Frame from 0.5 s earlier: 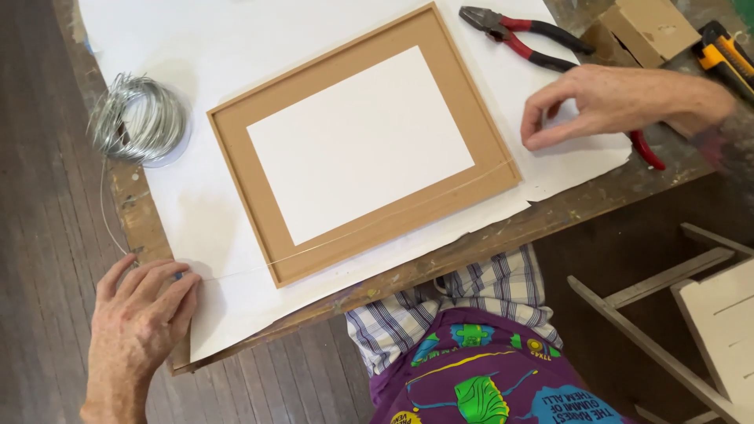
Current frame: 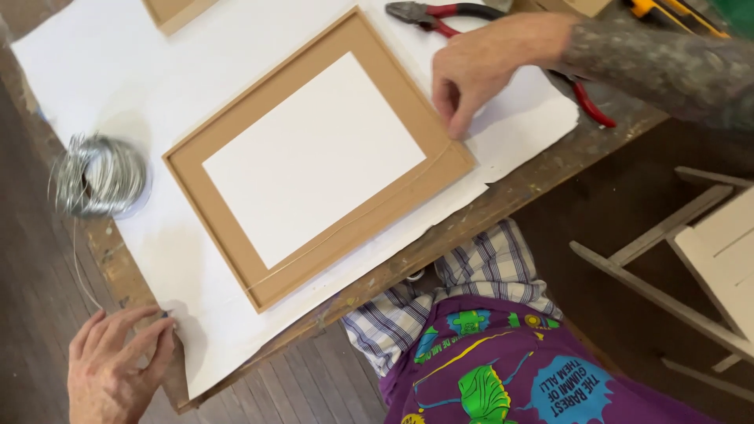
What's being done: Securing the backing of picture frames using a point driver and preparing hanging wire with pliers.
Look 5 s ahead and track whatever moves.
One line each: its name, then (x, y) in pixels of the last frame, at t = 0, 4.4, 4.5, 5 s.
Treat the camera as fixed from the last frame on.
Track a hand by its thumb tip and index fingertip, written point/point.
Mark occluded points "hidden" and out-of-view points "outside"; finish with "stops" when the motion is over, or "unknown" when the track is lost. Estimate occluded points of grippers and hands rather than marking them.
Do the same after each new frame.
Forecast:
small red-handled needle-nose pliers: (582, 97) hidden (304, 197) (128, 275)
length of thin silver wire: (344, 224) (87, 202) (70, 199) (45, 195)
left hand: (168, 330)/(168, 321) (83, 284)/(82, 287) (72, 279)/(78, 279) (64, 267)/(71, 261)
right hand: (457, 134)/(464, 134) (445, 165)/(423, 146) (368, 200)/(344, 196) (221, 257)/(200, 245)

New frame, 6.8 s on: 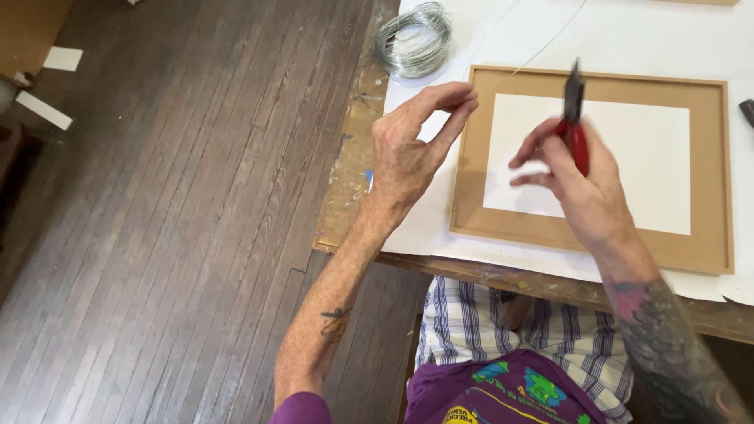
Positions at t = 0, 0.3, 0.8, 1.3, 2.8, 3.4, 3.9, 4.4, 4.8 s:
small red-handled needle-nose pliers: (573, 118) (569, 71) (590, 46) (620, 71) outside outside stops
length of thin silver wire: (563, 28) (532, 29) outside (543, 59) outside (664, 257) (590, 233) (584, 234) (581, 232)
left hand: (475, 107)/(468, 90) (465, 118)/(464, 100) (472, 95)/(462, 68) (517, 61)/(511, 54) (665, 145)/(681, 147) (568, 232)/(584, 227) (470, 212)/(478, 207) (447, 210)/(453, 204) (442, 199)/(437, 204)
right hand: (542, 138)/(530, 131) (518, 61)/(513, 73) (533, 43)/(529, 30) (564, 58)/(571, 59) outside outside (718, 258)/(722, 261) (720, 246)/(725, 255) (723, 246)/(727, 255)

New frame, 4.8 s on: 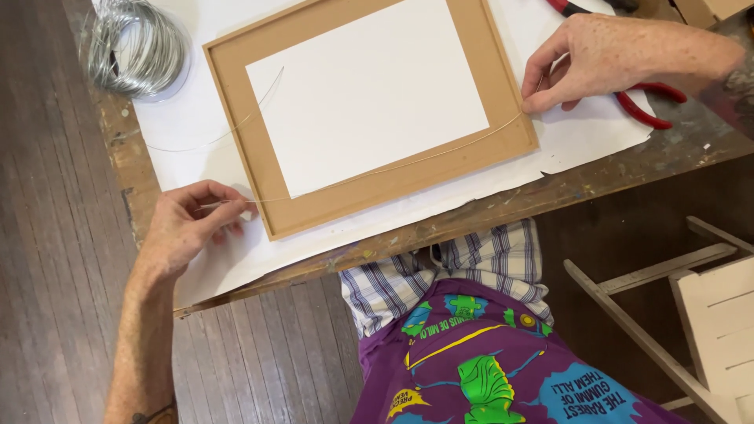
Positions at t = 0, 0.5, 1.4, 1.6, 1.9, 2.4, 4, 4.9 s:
small red-handled needle-nose pliers: (631, 95) (631, 95) (631, 95) (631, 95) (631, 95) (631, 95) hidden (652, 68)
length of thin silver wire: (395, 166) (396, 163) (402, 161) (403, 158) (399, 162) (391, 165) (459, 64) (504, 65)
left hand: (246, 203)/(243, 211) (247, 196)/(249, 203) (249, 200)/(256, 205) (246, 196)/(249, 203) (248, 198)/(252, 204) (247, 198)/(248, 206) (372, 353)/(364, 327) (519, 191)/(515, 137)
right hand: (527, 111)/(537, 117) (528, 109)/(538, 107) (539, 106)/(546, 88) unknown

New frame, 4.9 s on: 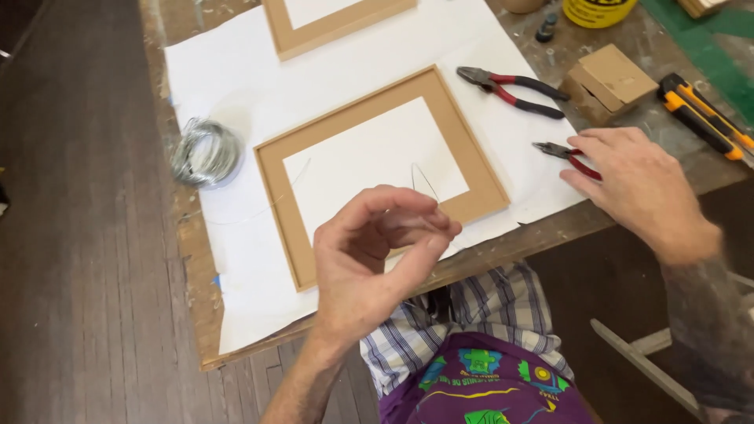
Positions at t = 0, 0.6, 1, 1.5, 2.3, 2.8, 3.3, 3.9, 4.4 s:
small red-handled needle-nose pliers: (571, 157) (550, 214) (498, 225) (474, 216) (454, 221) (420, 231) (403, 229) (394, 222) (378, 210)
length of thin silver wire: (422, 177) (440, 199) (483, 133) (504, 136) (420, 172) (530, 269) (503, 257) (492, 248) (469, 226)
left hand: (443, 242)/(432, 211) (454, 228)/(464, 171) (445, 238)/(461, 164) (452, 237)/(467, 169) (448, 237)/(479, 236) (417, 238)/(436, 247) (398, 234)/(422, 223) (394, 224)/(399, 245) (380, 213)/(389, 226)
right hand: (561, 176)/(568, 145) (551, 204)/(533, 192) (490, 239)/(487, 207) (472, 241)/(467, 196) (507, 209)/(491, 146) (424, 195)/(416, 194) (405, 198)/(405, 208) (400, 191)/(402, 200) (403, 172)/(388, 157)

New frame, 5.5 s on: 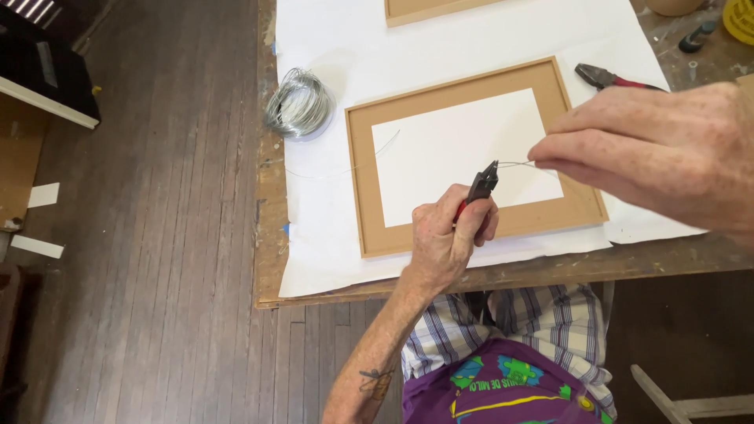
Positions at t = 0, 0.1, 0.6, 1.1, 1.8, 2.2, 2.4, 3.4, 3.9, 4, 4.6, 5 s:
small red-handled needle-nose pliers: (477, 196) (482, 198) (475, 191) (464, 192) (484, 194) (489, 197) (490, 198) (501, 212) (504, 213) (506, 214) (504, 211) (519, 215)
length of thin silver wire: (598, 224) (599, 231) (597, 223) (598, 220) (606, 256) (620, 274) (517, 149) (631, 245) (636, 249) (634, 249) (600, 243) (654, 263)
left hand: (482, 200)/(489, 213) (484, 202)/(492, 217) (479, 194)/(487, 210) (469, 193)/(477, 200) (487, 196)/(492, 207) (493, 198)/(498, 210) (498, 201)/(509, 206) (506, 217)/(510, 229) (509, 221)/(516, 230) (510, 223)/(521, 228) (510, 218)/(511, 228) (523, 225)/(526, 237)
right hand: (544, 167)/(539, 145) (552, 156)/(538, 147) (548, 149)/(529, 161) (613, 183)/(596, 162) (510, 166)/(516, 149) (517, 170)/(524, 151) (522, 175)/(528, 155) (627, 174)/(547, 163) (587, 198)/(535, 170) (592, 201)/(536, 172) (575, 187)/(533, 170) (563, 179)/(526, 164)

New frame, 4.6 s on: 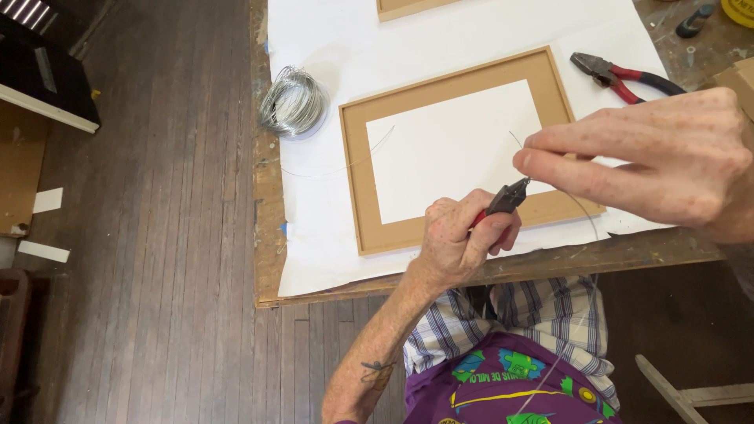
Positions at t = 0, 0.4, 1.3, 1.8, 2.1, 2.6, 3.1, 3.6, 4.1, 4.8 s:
small red-handled needle-nose pliers: (500, 205) (515, 208) (454, 181) (485, 180) (514, 184) (525, 181) (522, 198) (522, 194) (519, 204) (523, 197)
length of thin silver wire: (596, 236) (651, 255) (627, 148) (494, 131) (700, 281) (695, 277) (665, 280) (658, 289) (695, 289) (649, 283)
left hand: (505, 212)/(507, 222) (519, 218)/(522, 231) (455, 186)/(468, 192) (487, 187)/(494, 205) (512, 192)/(512, 210) (520, 190)/(522, 211) (521, 205)/(510, 219) (518, 202)/(517, 222) (516, 211)/(506, 225) (519, 204)/(511, 228)
right hand: (568, 179)/(525, 162) (556, 171)/(518, 157) (629, 161)/(613, 142) (515, 153)/(507, 137) (551, 163)/(554, 144) (563, 169)/(567, 150) (564, 174)/(566, 193) (558, 169)/(563, 154) (566, 189)/(553, 214) (555, 186)/(566, 167)

